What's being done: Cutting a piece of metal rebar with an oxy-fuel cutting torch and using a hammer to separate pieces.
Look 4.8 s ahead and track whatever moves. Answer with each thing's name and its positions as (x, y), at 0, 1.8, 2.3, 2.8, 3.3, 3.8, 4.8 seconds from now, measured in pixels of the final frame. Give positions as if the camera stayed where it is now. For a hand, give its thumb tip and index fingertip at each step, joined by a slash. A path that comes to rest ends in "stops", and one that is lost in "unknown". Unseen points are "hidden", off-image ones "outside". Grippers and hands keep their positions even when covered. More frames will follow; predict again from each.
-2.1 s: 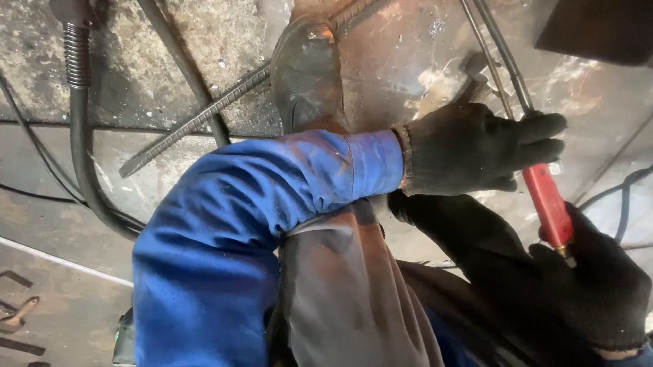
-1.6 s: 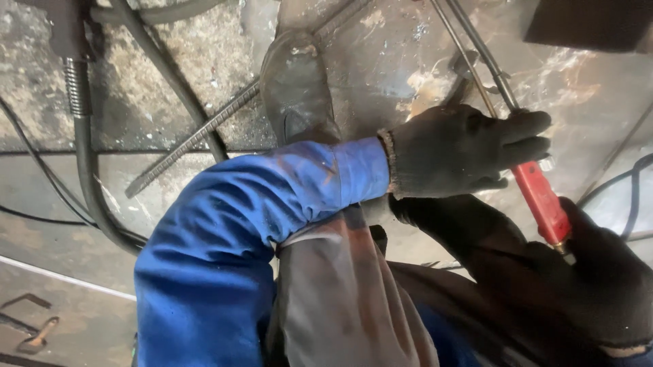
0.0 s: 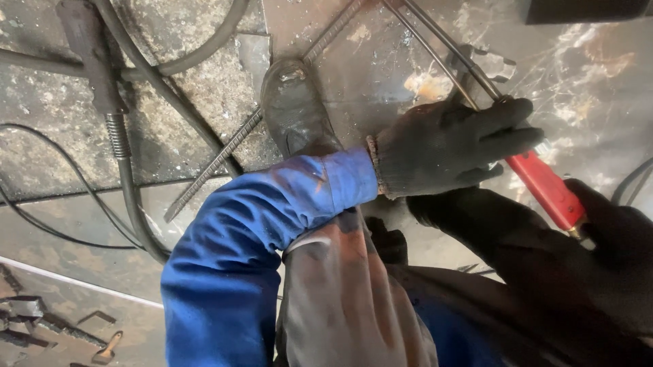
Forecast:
oxy-fuel cutting torch with red handle: (522, 161) (521, 166) (523, 166) (518, 166) (514, 166) (514, 169) (511, 173)
left hand: (493, 167)/(532, 137) (491, 174)/(525, 143) (488, 176)/(529, 143) (492, 177)/(528, 140) (482, 178)/(521, 144) (481, 174)/(524, 146) (472, 180)/(517, 152)

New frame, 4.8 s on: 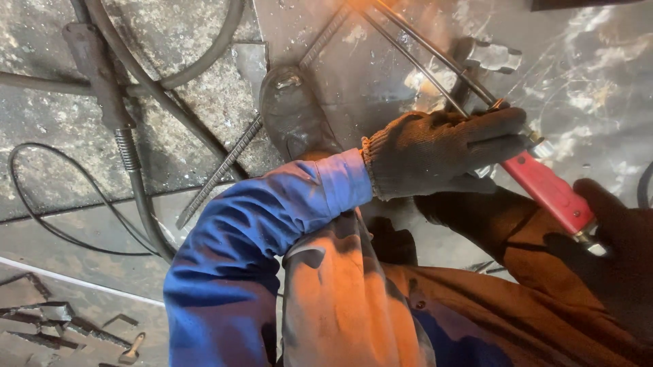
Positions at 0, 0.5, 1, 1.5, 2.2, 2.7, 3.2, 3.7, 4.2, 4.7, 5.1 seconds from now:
right hand: (555, 247)/(566, 201) (554, 247)/(570, 199) (558, 245)/(577, 196) (558, 245)/(582, 190) (556, 243)/(579, 194) (557, 240)/(579, 189) (557, 239)/(574, 196) (557, 241)/(579, 199) (558, 239)/(585, 189) stops

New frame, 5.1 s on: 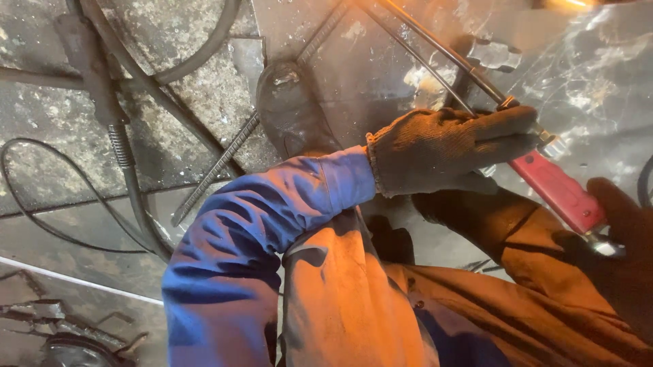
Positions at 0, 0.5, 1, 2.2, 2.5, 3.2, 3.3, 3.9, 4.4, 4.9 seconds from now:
left hand: (478, 173)/(531, 141) (481, 174)/(531, 140) (486, 174)/(532, 138) (478, 175)/(531, 135) (480, 176)/(530, 136) (482, 176)/(534, 138) (484, 176)/(535, 137) (490, 180)/(540, 140) (485, 176)/(534, 138) (484, 175)/(535, 134)
right hand: (558, 238)/(584, 191) (563, 237)/(575, 206) (563, 236)/(581, 196) (562, 240)/(577, 189) (554, 244)/(572, 199) (563, 240)/(577, 199) (566, 241)/(587, 193) (568, 243)/(590, 192) (564, 243)/(578, 197) (558, 241)/(570, 199)

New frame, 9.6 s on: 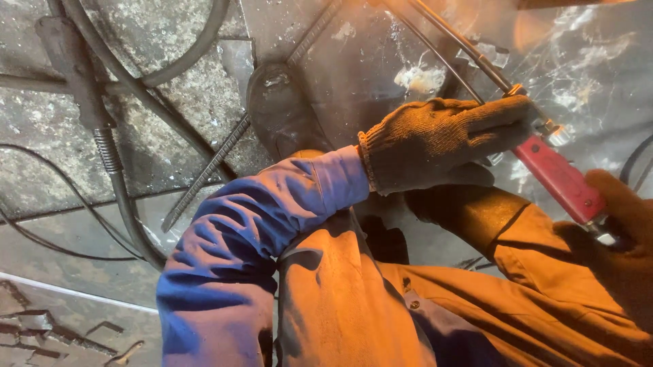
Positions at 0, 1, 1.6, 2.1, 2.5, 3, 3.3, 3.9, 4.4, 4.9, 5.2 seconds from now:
right hand: (557, 230)/(566, 199) (552, 229)/(564, 204) (557, 230)/(566, 198) (557, 230)/(565, 203) (562, 231)/(571, 196) (559, 228)/(567, 199) (558, 227)/(563, 197) (563, 229)/(570, 197) (558, 229)/(558, 177) (561, 227)/(562, 192) (558, 226)/(565, 195)

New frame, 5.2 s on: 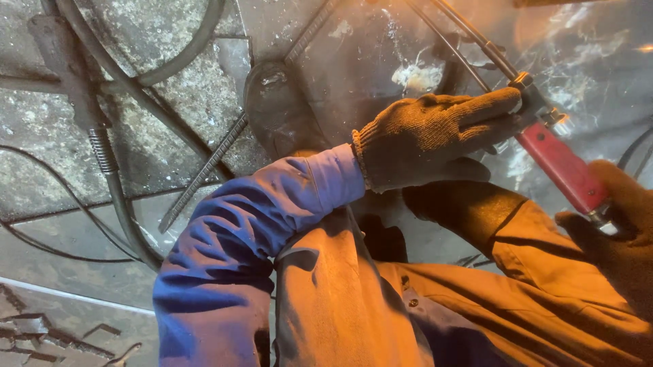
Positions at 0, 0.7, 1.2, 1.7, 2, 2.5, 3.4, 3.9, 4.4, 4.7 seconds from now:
right hand: (556, 222)/(562, 191) (558, 222)/(561, 194) (558, 223)/(562, 176) (561, 224)/(565, 182) (556, 220)/(559, 178) (557, 222)/(559, 189) (560, 221)/(567, 183) (561, 218)/(567, 190) (563, 220)/(569, 182) (560, 216)/(568, 188)

